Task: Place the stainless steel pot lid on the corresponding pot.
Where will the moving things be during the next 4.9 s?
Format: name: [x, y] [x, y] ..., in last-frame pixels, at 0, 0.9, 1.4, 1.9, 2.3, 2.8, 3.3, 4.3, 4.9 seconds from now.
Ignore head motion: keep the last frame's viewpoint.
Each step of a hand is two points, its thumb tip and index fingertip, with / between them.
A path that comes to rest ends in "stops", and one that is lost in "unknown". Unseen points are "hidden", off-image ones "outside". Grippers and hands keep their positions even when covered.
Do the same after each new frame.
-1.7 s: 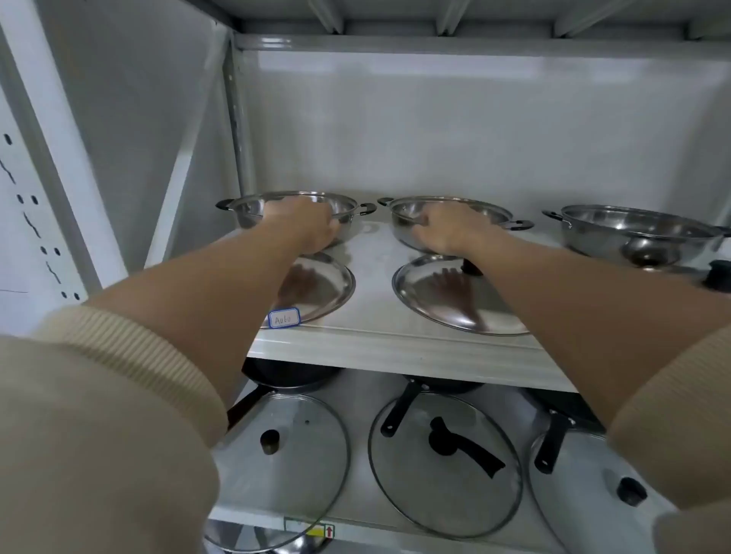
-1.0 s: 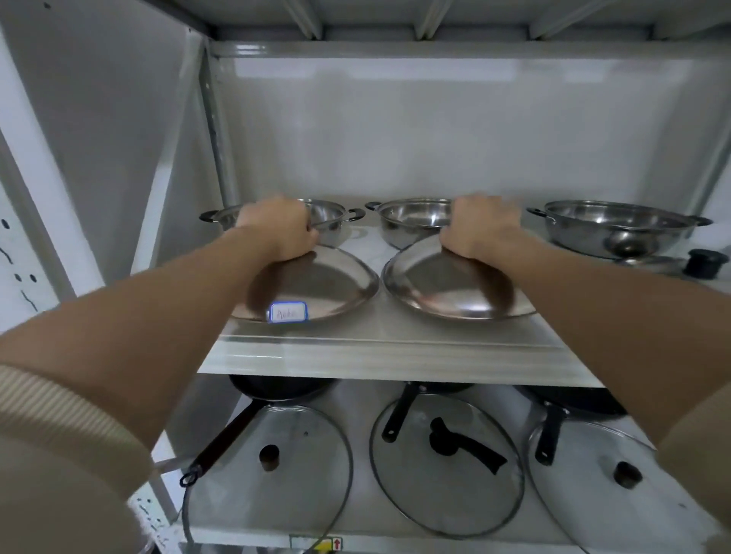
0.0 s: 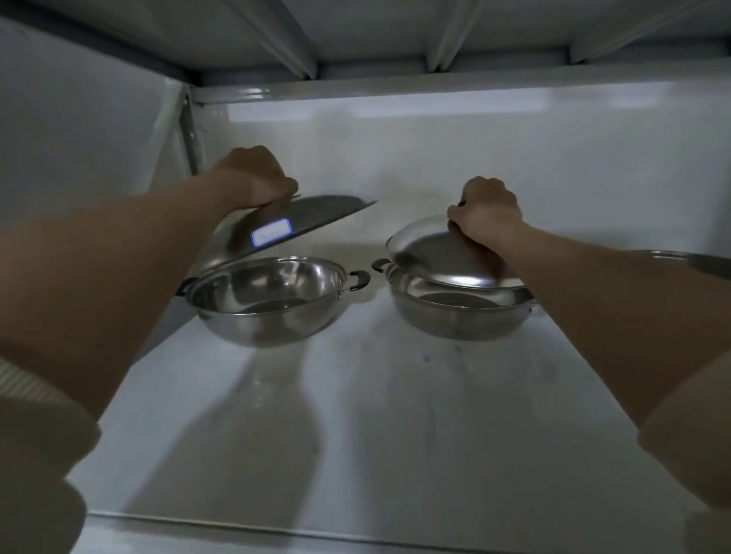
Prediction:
stainless steel lid with blue-edged sticker: [274, 228] [274, 285] [274, 284] [275, 290] stops
stainless steel lid with black knob: [463, 251] [454, 277] [452, 277] [459, 277] stops
stainless steel lid with black knob: outside outside outside outside outside outside outside outside [700, 301]
left hand: [293, 185]/[276, 198] [279, 240]/[268, 241] [277, 241]/[266, 243] [323, 220]/[310, 220] [499, 245]/[475, 250] [709, 280]/[653, 284] [669, 295]/[646, 287] [642, 299]/[667, 284] [649, 300]/[672, 295]
right hand: [454, 210]/[464, 211] [450, 239]/[461, 243] [448, 239]/[459, 243] [452, 232]/[463, 225] [657, 253]/[658, 250] outside outside outside outside

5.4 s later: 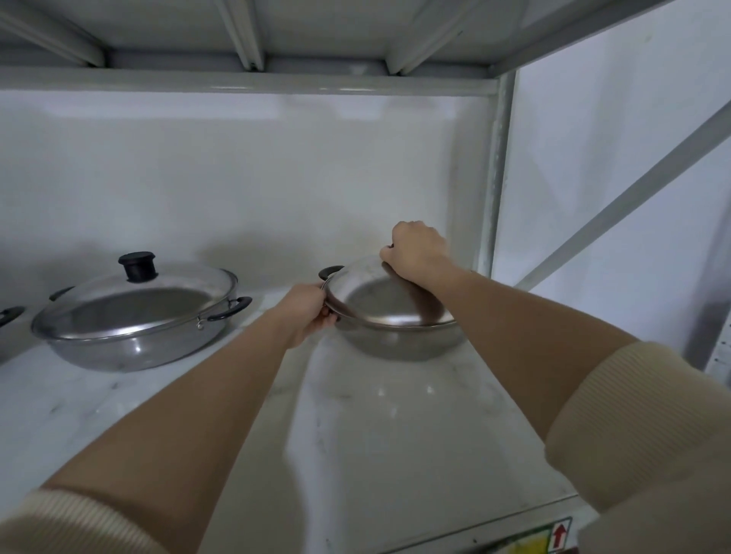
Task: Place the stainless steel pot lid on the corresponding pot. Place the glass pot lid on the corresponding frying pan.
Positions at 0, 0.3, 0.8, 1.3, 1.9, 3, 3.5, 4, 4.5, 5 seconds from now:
stainless steel lid with black knob: [395, 292] [385, 278] [385, 278] [385, 278] [385, 278] hidden hidden hidden hidden hidden
left hand: [328, 300]/[346, 289] [318, 288]/[322, 292] [362, 286]/[368, 291] [134, 365]/[141, 406] unknown
right hand: [393, 245]/[400, 248] [404, 230]/[417, 226] [537, 261]/[542, 276] [385, 336]/[408, 360] unknown

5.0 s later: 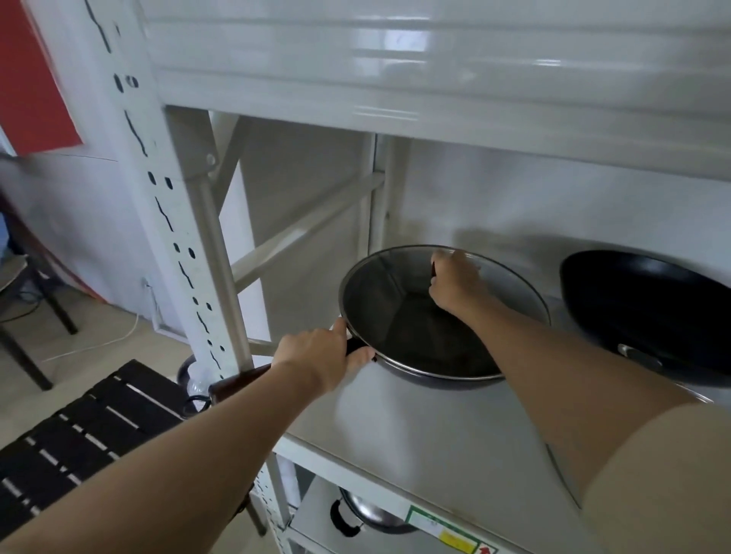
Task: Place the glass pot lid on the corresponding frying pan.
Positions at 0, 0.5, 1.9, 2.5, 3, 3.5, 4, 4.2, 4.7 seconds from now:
glass lid with brown knob: [443, 311] [440, 307] [420, 301] stops
glass lid with black stand handle: [564, 468] [564, 468] outside outside [719, 358] [680, 365] [685, 362] stops
left hand: [375, 342]/[344, 320] [397, 321]/[369, 307] [608, 336]/[576, 343] [611, 397]/[582, 385] [607, 403]/[578, 380] [627, 398]/[574, 370] [623, 393]/[573, 376] [655, 381]/[608, 354] outside
right hand: [435, 278]/[437, 269] [451, 289]/[448, 267] outside outside outside outside/[727, 328] outside outside outside

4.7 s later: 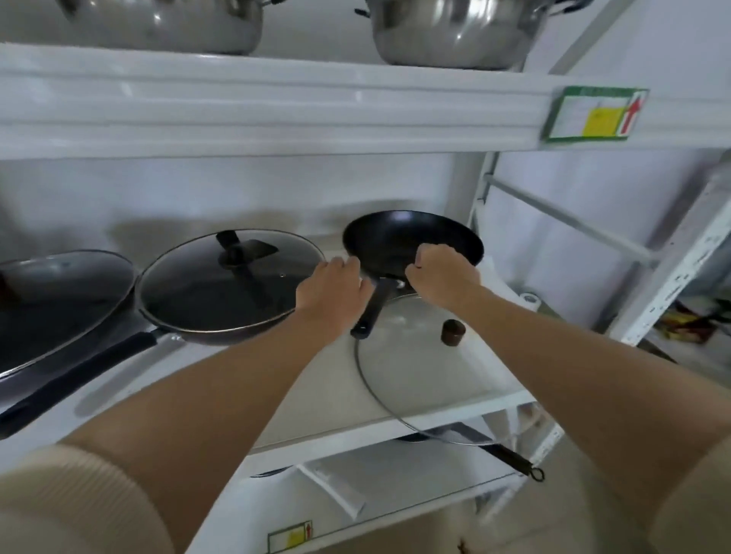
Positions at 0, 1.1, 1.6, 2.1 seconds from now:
glass lid with dark brown knob: [440, 366] [511, 357] [442, 269] [438, 277]
left hand: [364, 275]/[353, 279] [377, 290]/[368, 291] [372, 301]/[366, 293] [391, 297]/[361, 290]
right hand: [412, 263]/[419, 269] [516, 280]/[535, 289] [436, 216]/[446, 218] [427, 232]/[439, 238]

